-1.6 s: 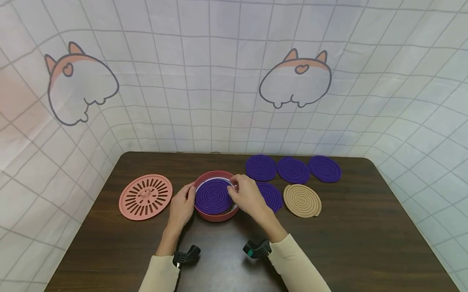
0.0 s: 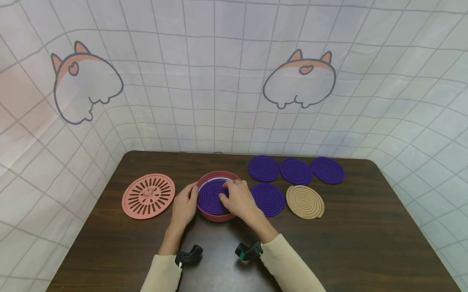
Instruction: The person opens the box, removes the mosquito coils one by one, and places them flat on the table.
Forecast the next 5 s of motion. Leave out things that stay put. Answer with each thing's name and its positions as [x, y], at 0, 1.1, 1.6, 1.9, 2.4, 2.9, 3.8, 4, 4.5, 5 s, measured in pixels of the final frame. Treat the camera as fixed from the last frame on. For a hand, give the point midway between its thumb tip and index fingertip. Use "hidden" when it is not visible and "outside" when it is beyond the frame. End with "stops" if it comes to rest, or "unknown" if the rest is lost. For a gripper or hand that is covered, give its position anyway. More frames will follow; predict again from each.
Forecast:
purple mosquito coil: [216, 197] [217, 195] [216, 195] [216, 195] [221, 189] [230, 188] [241, 188] stops
right hand: [222, 190] [225, 188] [224, 189] [223, 188] [230, 183] [239, 182] [249, 183] [250, 183] stops

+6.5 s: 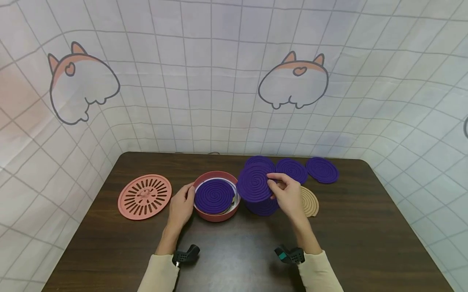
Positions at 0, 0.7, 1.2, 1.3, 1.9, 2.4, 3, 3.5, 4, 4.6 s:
purple mosquito coil: [255, 182] [283, 180] [298, 179] [303, 179] [319, 181] [330, 185] [333, 190] [332, 191] stops
right hand: [266, 178] [293, 177] [310, 177] [314, 177] [329, 181] [338, 184] [341, 187] [340, 189] [340, 191] [340, 194]

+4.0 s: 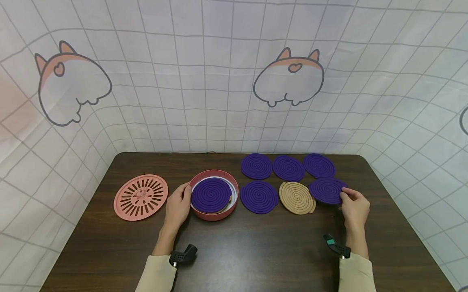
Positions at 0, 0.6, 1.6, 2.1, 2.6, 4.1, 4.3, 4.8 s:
right hand: [337, 189] [337, 191] [345, 196] [345, 191] [341, 184] [333, 179] [331, 179] [327, 179]

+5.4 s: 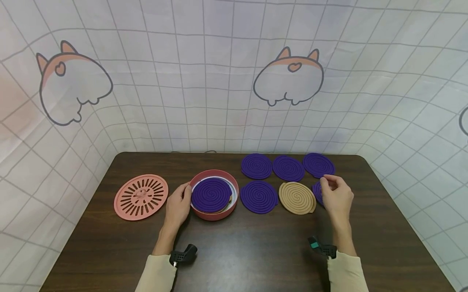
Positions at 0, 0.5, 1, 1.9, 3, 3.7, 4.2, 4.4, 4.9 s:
right hand: [319, 176] [311, 175] [303, 175] [297, 175] [280, 181] [267, 179] [249, 175] [243, 176] [231, 179]

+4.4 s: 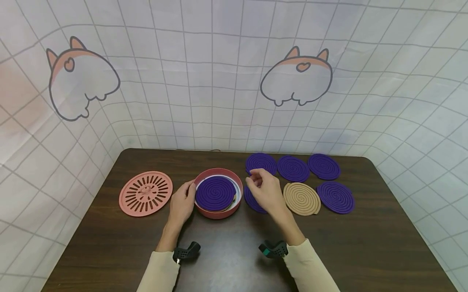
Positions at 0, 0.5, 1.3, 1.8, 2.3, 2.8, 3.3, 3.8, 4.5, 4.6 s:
right hand: [247, 175] [235, 178] [230, 180] [226, 181] [224, 183] [225, 181] [224, 180] [223, 181] [220, 186] [220, 186]

